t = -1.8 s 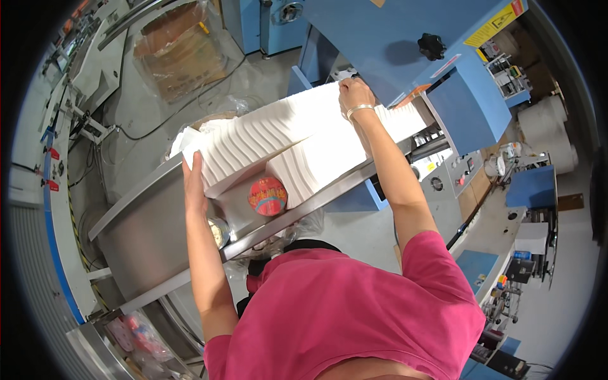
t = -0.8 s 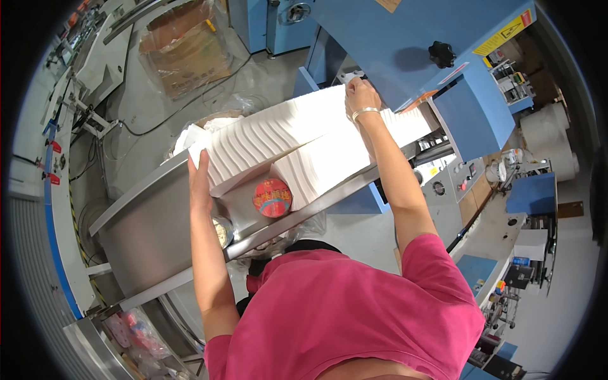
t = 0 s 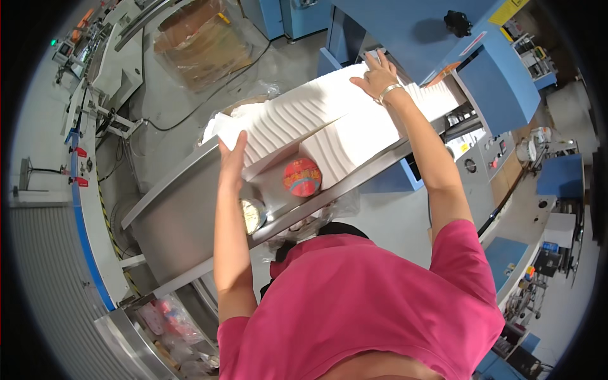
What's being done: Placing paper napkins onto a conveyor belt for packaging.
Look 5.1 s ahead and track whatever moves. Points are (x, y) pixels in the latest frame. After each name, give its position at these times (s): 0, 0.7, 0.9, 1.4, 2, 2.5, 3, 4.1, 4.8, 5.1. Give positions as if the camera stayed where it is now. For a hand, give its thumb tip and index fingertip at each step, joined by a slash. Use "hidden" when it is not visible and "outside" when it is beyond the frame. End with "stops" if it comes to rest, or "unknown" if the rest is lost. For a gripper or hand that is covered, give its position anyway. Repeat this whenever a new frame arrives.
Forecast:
long stack of white napkins: (295, 116) (197, 187) (186, 196) (197, 188) (211, 178) (216, 180) (196, 195) (182, 230) (135, 268) (114, 325)
clear jar with pale yellow contents: (250, 216) (250, 216) (250, 216) (250, 216) (265, 133) (353, 93) (348, 100) (348, 100) hidden hidden
left hand: (244, 133)/(223, 134) (154, 200)/(156, 192) (153, 207)/(151, 196) (164, 202)/(155, 189) (160, 204)/(151, 194) (161, 209)/(153, 199) (158, 206)/(156, 198) (158, 241)/(163, 232) (142, 279)/(137, 259) (127, 324)/(119, 314)
right hand: (351, 80)/(370, 82) (235, 144)/(253, 133) (230, 153)/(252, 142) (237, 179)/(262, 162) (257, 150)/(273, 101) (332, 90)/(341, 76) (246, 159)/(274, 152) (231, 204)/(246, 184) (184, 222)/(189, 185) (125, 271)/(123, 240)

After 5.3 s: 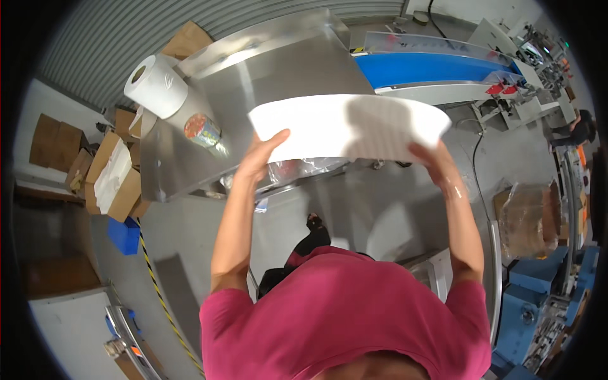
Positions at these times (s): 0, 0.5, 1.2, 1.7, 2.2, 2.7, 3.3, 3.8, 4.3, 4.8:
long stack of white napkins: (350, 128) (279, 108) (289, 94) (278, 94) stops
small white napkin bundle: hidden hidden hidden (360, 55) (391, 66) (435, 47) (435, 47) (435, 47) (435, 47) hidden
small white napkin bundle: hidden hidden hidden hidden hidden (384, 0) (450, 7) stops
small white napkin bundle: hidden hidden hidden hidden hidden hidden hidden (375, 72) (431, 51) (431, 51)
small white napkin bundle: hidden hidden hidden hidden hidden hidden hidden hidden (342, 84) (408, 60)
left hand: (289, 131)/(278, 118) (232, 118)/(212, 117) (348, 92)/(336, 77) (344, 94)/(344, 82) (341, 96)/(332, 81) (343, 96)/(335, 85) (332, 100)/(329, 87) (326, 101)/(318, 87) (330, 99)/(316, 87) (320, 102)/(315, 89)
right hand: (412, 143)/(413, 124) (323, 93)/(339, 88) (348, 83)/(342, 81) (352, 87)/(340, 79) (393, 63)/(399, 64) (351, 88)/(344, 81) (373, 74)/(369, 58) (377, 72)/(382, 72) (343, 89)/(338, 85) (366, 73)/(364, 60)

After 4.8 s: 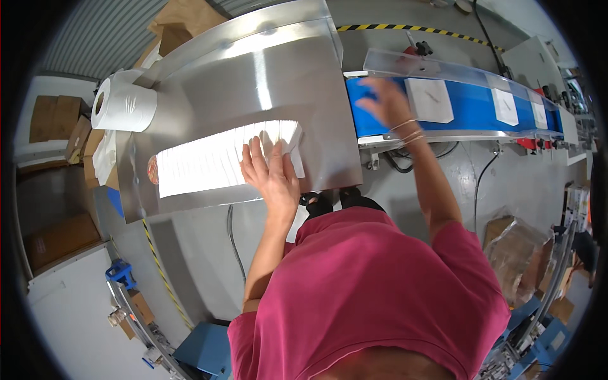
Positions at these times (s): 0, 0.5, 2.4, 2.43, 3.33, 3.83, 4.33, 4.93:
small white napkin bundle: hidden (369, 103) (537, 116) (537, 116) hidden hidden hidden hidden
small white napkin bundle: hidden hidden hidden hidden hidden (302, 130) (509, 113) (509, 113)
small white napkin bundle: hidden hidden hidden hidden hidden hidden (219, 163) (373, 98)
left hand: (284, 159)/(279, 143) (280, 160)/(268, 142) (260, 166)/(255, 150) (260, 166)/(257, 151) (253, 168)/(249, 152) (249, 166)/(234, 149) (246, 168)/(244, 152) (238, 168)/(230, 151)
right hand: (365, 104)/(368, 85) (377, 100)/(387, 93) (377, 95)/(390, 78) (361, 102)/(368, 81) (369, 96)/(377, 78) (333, 108)/(334, 107) (307, 131)/(299, 109) (392, 86)/(405, 85)

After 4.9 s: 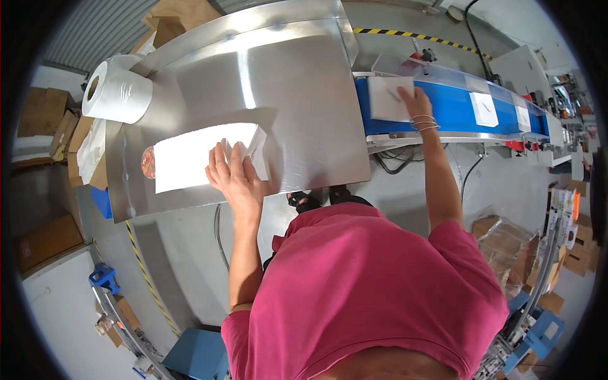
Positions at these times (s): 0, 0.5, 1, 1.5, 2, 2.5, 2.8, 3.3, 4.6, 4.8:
small white napkin bundle: (390, 98) (518, 117) (518, 117) (518, 117) (518, 117) hidden hidden hidden hidden hidden
small white napkin bundle: hidden (266, 145) (396, 100) (516, 117) (516, 117) (516, 117) (516, 117) (516, 117) hidden hidden
small white napkin bundle: hidden hidden hidden (249, 146) (398, 98) (504, 111) stops
small white napkin bundle: hidden hidden hidden hidden hidden (253, 142) (380, 98) (480, 102) stops
small white napkin bundle: hidden hidden hidden hidden hidden hidden hidden (216, 148) (411, 97) (411, 97)
small white napkin bundle: hidden hidden hidden hidden hidden hidden hidden hidden (300, 116) (364, 97)
left hand: (246, 162)/(239, 145) (255, 162)/(244, 144) (239, 163)/(234, 145) (240, 160)/(222, 144) (232, 164)/(228, 148) (231, 162)/(214, 147) (223, 165)/(216, 149) (233, 163)/(221, 148) (210, 165)/(201, 149) (208, 164)/(202, 149)
right hand: (396, 89)/(406, 89) (274, 146)/(265, 127) (400, 88)/(416, 82) (272, 135)/(271, 123) (385, 85)/(402, 76) (285, 124)/(287, 115) (391, 91)/(404, 88) (249, 148)/(240, 129) (336, 102)/(341, 96) (384, 89)/(397, 85)

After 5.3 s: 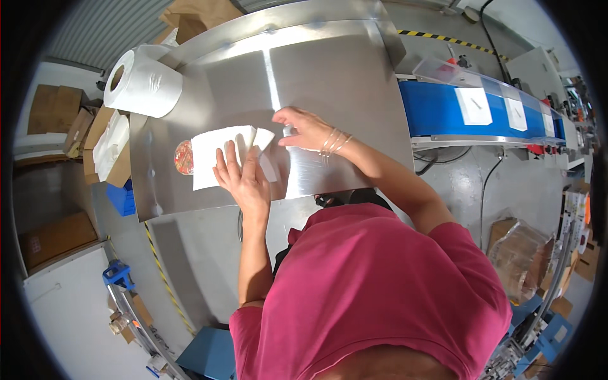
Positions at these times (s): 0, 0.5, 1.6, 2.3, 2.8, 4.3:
long stack of white napkins: (223, 156) (223, 156) (223, 156) (219, 158) (223, 158) (376, 133)
small white napkin bundle: (263, 142) (359, 116) (523, 122) (523, 122) (523, 122) hidden
small white napkin bundle: hidden hidden (372, 112) (455, 105) stops
small white napkin bundle: hidden hidden hidden (255, 155) (383, 108) (562, 133)
left hand: (253, 164)/(254, 150) (242, 163)/(234, 146) (233, 168)/(226, 150) (241, 167)/(236, 152) (223, 168)/(216, 153) (319, 153)/(311, 129)
right hand: (284, 141)/(275, 118) (362, 104)/(366, 105) (379, 99)/(384, 99) (262, 152)/(251, 131) (394, 97)/(399, 95) (443, 97)/(444, 97)

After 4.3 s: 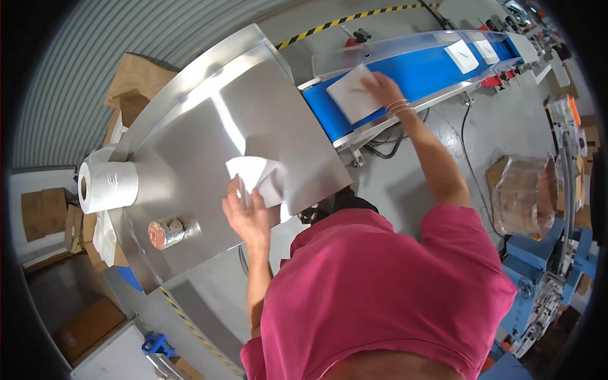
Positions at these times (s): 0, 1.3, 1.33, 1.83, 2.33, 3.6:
long stack of white napkins: (254, 178) (259, 173) (259, 172) (248, 169) (259, 169) (415, 69)
small white napkin bundle: (355, 93) (477, 58) (477, 58) (477, 58) (477, 58) hidden
small white napkin bundle: hidden (370, 87) (376, 83) (413, 72) (413, 72) hidden
small white napkin bundle: hidden hidden hidden (275, 164) (369, 80) (486, 55)
left hand: (251, 195)/(233, 180) (261, 191)/(251, 174) (261, 191)/(252, 173) (262, 189)/(257, 174) (254, 187)/(254, 176) (332, 122)/(330, 113)
right hand: (362, 80)/(365, 79) (373, 74)/(381, 67) (381, 70)/(391, 61) (279, 165)/(262, 146) (375, 67)/(382, 64) (426, 56)/(435, 57)

